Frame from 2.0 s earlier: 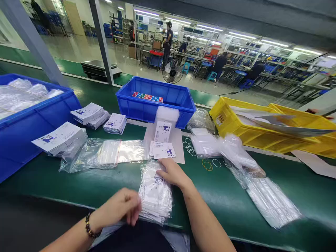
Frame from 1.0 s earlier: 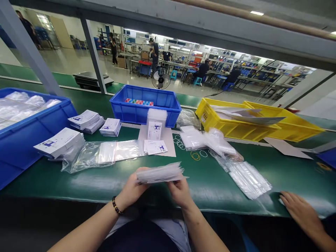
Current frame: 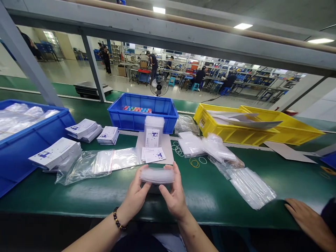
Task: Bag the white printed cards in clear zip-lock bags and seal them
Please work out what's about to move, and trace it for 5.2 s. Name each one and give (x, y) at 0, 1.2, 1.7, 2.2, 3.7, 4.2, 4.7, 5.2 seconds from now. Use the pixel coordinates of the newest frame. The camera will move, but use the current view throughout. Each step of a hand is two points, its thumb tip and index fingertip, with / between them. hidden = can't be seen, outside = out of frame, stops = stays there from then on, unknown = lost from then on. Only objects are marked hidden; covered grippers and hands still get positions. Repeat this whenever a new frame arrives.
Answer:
stack of bagged cards: (157, 177) (155, 127) (155, 128) stops
left hand: (151, 177)/(149, 165) (152, 125)/(151, 124) unknown
right hand: (163, 183)/(175, 162) (156, 137)/(157, 135) (158, 127)/(164, 122) (161, 121)/(164, 120) (162, 156)/(161, 153) (154, 164)/(150, 162) (154, 165)/(154, 170) (153, 163)/(152, 162)

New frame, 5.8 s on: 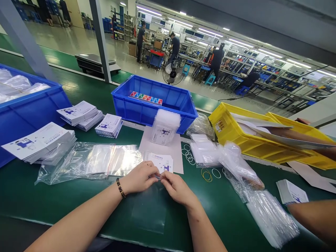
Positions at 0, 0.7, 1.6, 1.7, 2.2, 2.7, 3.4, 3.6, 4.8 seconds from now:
clear zip-lock bag: (149, 204) (142, 212) (145, 217) (144, 217) (145, 213) (152, 211) (161, 205) (159, 205) (156, 212)
white printed card: (161, 163) (161, 164) (160, 164) (160, 164) (161, 163) (170, 169) (159, 207) (156, 208) (153, 217)
left hand: (156, 178)/(157, 179) (158, 181)/(154, 165) (155, 186)/(154, 190) (156, 187)/(155, 190) (159, 185)/(157, 183) (158, 181)/(156, 185) (162, 177)/(157, 180) (161, 177)/(156, 180) (138, 162)/(138, 166)
right hand: (164, 180)/(162, 185) (171, 166)/(173, 170) (178, 161)/(183, 157) (180, 160)/(183, 157) (169, 156)/(176, 158) (183, 160)/(183, 161) (165, 184)/(161, 177) (165, 182)/(165, 181) (164, 171)/(162, 176)

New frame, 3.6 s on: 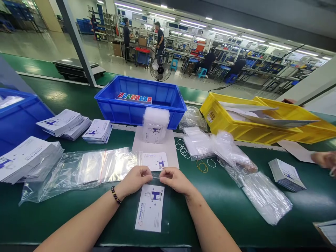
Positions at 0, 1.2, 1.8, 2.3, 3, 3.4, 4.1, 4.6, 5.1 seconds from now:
clear zip-lock bag: (153, 205) (150, 212) stops
white printed card: (150, 208) (146, 218) stops
clear zip-lock bag: hidden hidden hidden (147, 194) (147, 198) (144, 195) (136, 205) (143, 207) (150, 205)
white printed card: (155, 161) (155, 161) (155, 161) (155, 161) (155, 161) (155, 161) (154, 162) (165, 158) (153, 199)
left hand: (155, 176)/(150, 180) (132, 164)/(132, 168) (131, 167)/(131, 170) (153, 171)/(146, 178) (153, 176)/(147, 184) (149, 170)/(142, 176) (148, 174)/(145, 163) (149, 178)/(147, 180) (155, 177)/(154, 183)
right hand: (160, 180)/(160, 179) (158, 169)/(157, 175) (156, 170)/(154, 173) (156, 173)/(149, 163) (159, 172)/(157, 179) (152, 177)/(149, 175) (165, 166)/(163, 168) (175, 156)/(177, 159) (163, 173)/(162, 176)

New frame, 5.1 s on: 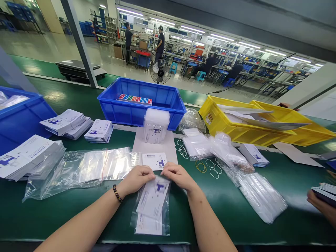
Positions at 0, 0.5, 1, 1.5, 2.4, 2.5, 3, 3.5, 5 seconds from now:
clear zip-lock bag: (151, 202) (151, 204) (150, 209) (150, 218) stops
white printed card: (153, 197) (150, 208) (149, 212) (148, 222) stops
clear zip-lock bag: hidden hidden hidden hidden (138, 187) (140, 187) (149, 198) (139, 201) (148, 207)
white printed card: (154, 161) (154, 161) (154, 161) (154, 161) (154, 161) (154, 161) (154, 161) (154, 161) (162, 162)
left hand: (156, 175)/(154, 182) (155, 177)/(150, 180) (155, 183)/(150, 186) (129, 166)/(128, 167) (151, 165)/(147, 174) (153, 167)/(147, 175) (151, 174)/(145, 178) (149, 170)/(144, 174) (152, 179)/(150, 184)
right hand: (164, 172)/(162, 175) (159, 182)/(158, 173) (155, 183)/(157, 186) (157, 174)/(156, 175) (151, 173)/(146, 164) (151, 174)/(147, 168) (158, 167)/(155, 170) (153, 176)/(154, 181) (174, 158)/(175, 154)

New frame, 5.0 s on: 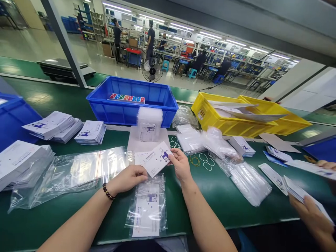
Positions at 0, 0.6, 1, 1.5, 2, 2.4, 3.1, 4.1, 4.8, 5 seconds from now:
white printed card: (157, 159) (147, 202) (145, 203) (143, 203) (142, 209) (146, 210) stops
clear zip-lock bag: hidden hidden hidden hidden hidden hidden (144, 187) (148, 189) (141, 193) (131, 196)
left hand: (148, 176)/(146, 181) (150, 171)/(150, 167) (148, 172)/(145, 175) (146, 170)/(141, 174) (149, 175)/(145, 179) (129, 165)/(126, 166) (148, 169)/(142, 175) (151, 170)/(142, 177) (141, 164)/(132, 173) (135, 162)/(136, 165)
right hand: (168, 154)/(170, 150) (154, 178)/(156, 179) (152, 174)/(154, 174) (153, 171)/(157, 175) (150, 175)/(152, 179) (150, 175)/(149, 175) (151, 167)/(147, 160) (155, 165)/(154, 168) (147, 179)/(154, 184) (156, 166)/(153, 164)

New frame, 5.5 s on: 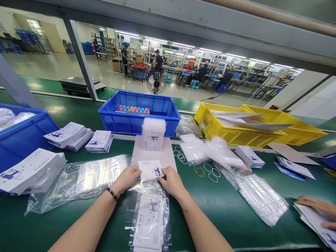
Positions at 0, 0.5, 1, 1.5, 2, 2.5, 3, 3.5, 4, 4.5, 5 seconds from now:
clear zip-lock bag: (144, 206) (148, 205) (150, 210) (154, 212) (150, 207) (147, 210) (146, 217) (143, 222) stops
white printed card: (151, 169) (151, 165) (163, 169) (156, 213) (152, 210) (149, 214) (148, 219) (146, 225) stops
clear zip-lock bag: hidden hidden hidden hidden hidden hidden hidden (119, 167) (142, 177) (141, 197) (142, 199)
left hand: (141, 170)/(137, 174) (146, 170)/(145, 175) (151, 188)/(150, 192) (154, 183)/(152, 190) (154, 179)/(149, 184) (152, 183)/(150, 187) (151, 186)/(150, 190) (127, 174)/(131, 171) (149, 182)/(148, 184) (152, 172)/(148, 182) (153, 174)/(148, 183)
right hand: (159, 176)/(160, 175) (159, 172)/(161, 162) (171, 164)/(172, 157) (158, 186)/(158, 192) (158, 188)/(159, 188) (155, 188)/(156, 182) (152, 187)/(156, 190) (154, 181)/(152, 175) (154, 175)/(152, 167) (150, 181)/(146, 175) (149, 182)/(147, 176)

